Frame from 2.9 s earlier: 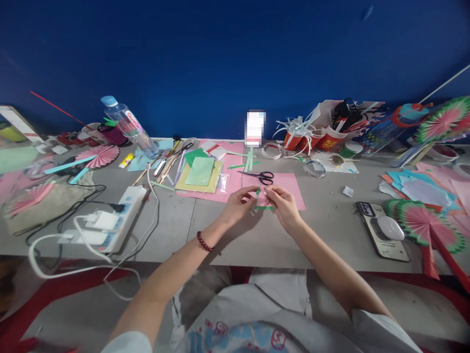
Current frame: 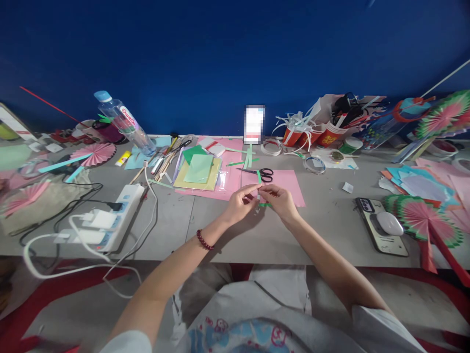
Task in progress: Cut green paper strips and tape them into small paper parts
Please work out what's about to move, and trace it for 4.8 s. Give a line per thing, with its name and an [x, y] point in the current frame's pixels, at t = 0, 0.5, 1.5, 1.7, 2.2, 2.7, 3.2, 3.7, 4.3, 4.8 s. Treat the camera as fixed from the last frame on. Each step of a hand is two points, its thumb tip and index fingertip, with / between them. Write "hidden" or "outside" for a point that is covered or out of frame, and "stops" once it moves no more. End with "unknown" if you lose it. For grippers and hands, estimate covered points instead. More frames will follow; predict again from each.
green paper strip: [259, 187] [260, 188] [260, 187] [260, 187] [261, 187] [263, 188] [262, 186] [262, 186] [266, 188] [273, 187]
left hand: [260, 200]/[263, 185] [261, 200]/[263, 185] [260, 200]/[264, 184] [260, 200]/[264, 183] [260, 200]/[264, 183] [261, 202]/[267, 186] [262, 201]/[266, 184] [260, 200]/[264, 182] [265, 200]/[261, 203] [251, 186]/[247, 191]
right hand: [258, 192]/[259, 191] [260, 191]/[259, 192] [259, 192]/[259, 190] [259, 192]/[260, 189] [259, 191]/[258, 193] [260, 193]/[264, 197] [262, 189]/[259, 194] [263, 187]/[260, 197] [264, 187]/[262, 191] [266, 188]/[264, 176]

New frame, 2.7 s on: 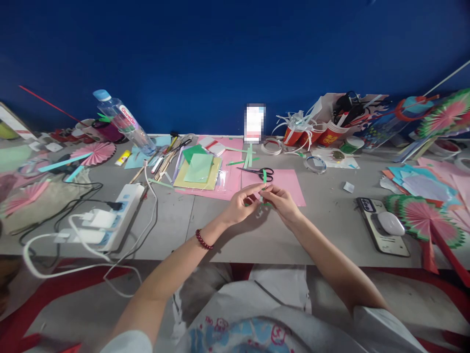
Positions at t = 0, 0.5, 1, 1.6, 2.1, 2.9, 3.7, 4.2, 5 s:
green paper strip: [264, 187] [263, 186] [262, 186] [266, 187] [273, 187] [263, 194] [259, 199] [256, 195] [256, 193]
left hand: [261, 202]/[267, 186] [262, 200]/[266, 184] [260, 200]/[264, 182] [265, 200]/[261, 202] [251, 186]/[247, 191] [247, 184]/[243, 190] [257, 192]/[253, 198] [259, 193]/[252, 191] [255, 194]/[258, 195]
right hand: [260, 192]/[264, 196] [262, 188]/[259, 194] [263, 187]/[260, 196] [264, 187]/[262, 191] [266, 188]/[264, 176] [274, 185]/[268, 184] [257, 197]/[259, 205] [260, 192]/[252, 198] [262, 194]/[255, 192]

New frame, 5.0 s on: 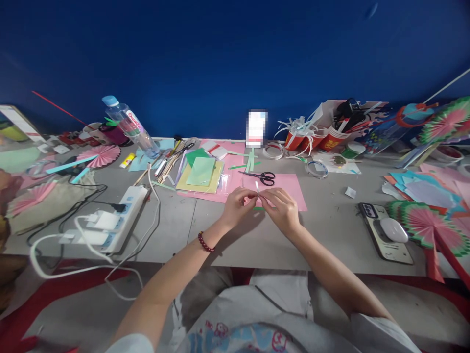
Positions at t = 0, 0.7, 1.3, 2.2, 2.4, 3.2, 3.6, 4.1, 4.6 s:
green paper strip: [258, 197] [255, 208] [258, 205] [253, 198] stops
left hand: [257, 198]/[260, 199] [260, 200]/[261, 200] [262, 203]/[261, 202] [256, 194]/[255, 193] [255, 191]/[254, 188] [256, 192]/[252, 186] [256, 193]/[249, 182] [254, 196]/[256, 185] [253, 197]/[257, 187]
right hand: [263, 198]/[256, 196] [265, 197]/[260, 198] [279, 183]/[279, 187] [304, 128]/[302, 133] [307, 123]/[306, 123] [257, 193]/[254, 194] [259, 194]/[254, 192] [261, 194]/[255, 194] [264, 195]/[258, 196]

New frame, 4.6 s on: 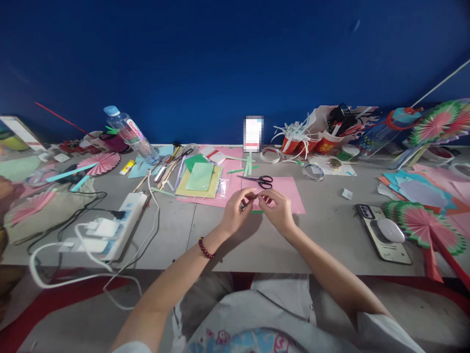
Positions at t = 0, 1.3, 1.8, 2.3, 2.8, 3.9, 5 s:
green paper strip: [250, 200] [254, 199] [257, 196] [256, 197] [251, 198] [250, 191] [262, 201]
left hand: [252, 201]/[256, 191] [256, 200]/[254, 185] [257, 200]/[255, 186] [256, 201]/[252, 184] [254, 199]/[249, 182] [249, 195]/[242, 175] [259, 206]/[257, 184]
right hand: [262, 198]/[257, 200] [273, 187]/[271, 188] [262, 196]/[262, 196] [278, 181]/[278, 184] [301, 125]/[303, 126] [270, 178]/[267, 184] [266, 198]/[264, 200]

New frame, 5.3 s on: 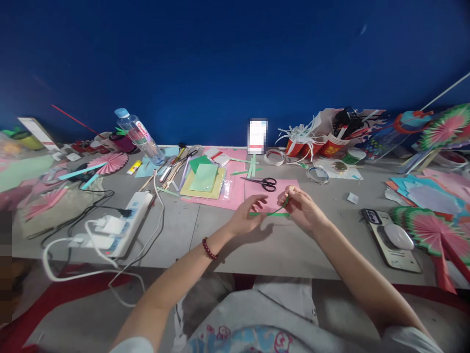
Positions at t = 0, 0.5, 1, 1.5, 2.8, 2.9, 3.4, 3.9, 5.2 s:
green paper strip: [280, 207] [302, 213] [299, 219] [297, 217] [297, 217] [297, 217] [298, 217] [298, 217] [310, 219]
left hand: [266, 214]/[268, 198] [269, 231]/[272, 228] [281, 231]/[283, 229] [281, 222]/[285, 220] stops
right hand: [290, 192]/[288, 196] [306, 216]/[308, 218] [300, 222]/[306, 223] [300, 221]/[307, 220] [299, 221]/[305, 221] [299, 221]/[306, 221] [300, 220]/[306, 221] [300, 220]/[306, 221] [300, 220]/[315, 223]

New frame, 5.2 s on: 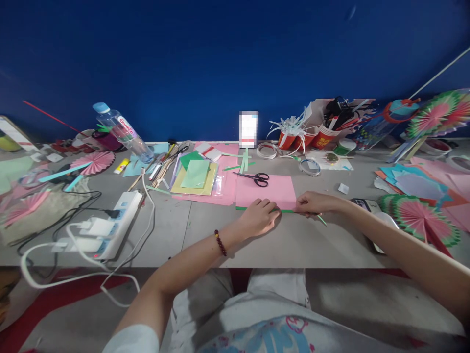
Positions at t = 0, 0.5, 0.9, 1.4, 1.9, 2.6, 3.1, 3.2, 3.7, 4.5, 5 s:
green paper strip: [301, 211] [301, 211] [301, 211] [301, 211] [302, 212] [304, 212] [294, 193] [287, 192] [258, 174] [261, 181] [259, 176]
black scissors: [256, 177] [256, 177] [256, 177] [256, 177] [256, 177] [256, 177] [256, 177] [256, 177] [256, 177] [255, 178] [274, 165]
left hand: [272, 218]/[277, 214] [272, 217]/[278, 214] [273, 218]/[278, 213] [272, 217]/[278, 214] [272, 217]/[278, 213] [272, 216]/[278, 213] [281, 209]/[277, 199] [279, 203]/[275, 196] [270, 187]/[268, 190] [271, 190]/[266, 201] [270, 191]/[269, 186]
right hand: [292, 213]/[306, 215] [292, 214]/[305, 214] [293, 214]/[305, 214] [292, 213]/[304, 214] [296, 213]/[308, 214] [296, 213]/[310, 219] [286, 187]/[296, 199] [278, 186]/[287, 196] [269, 174]/[264, 178] [264, 182]/[261, 178] [280, 170]/[281, 165]

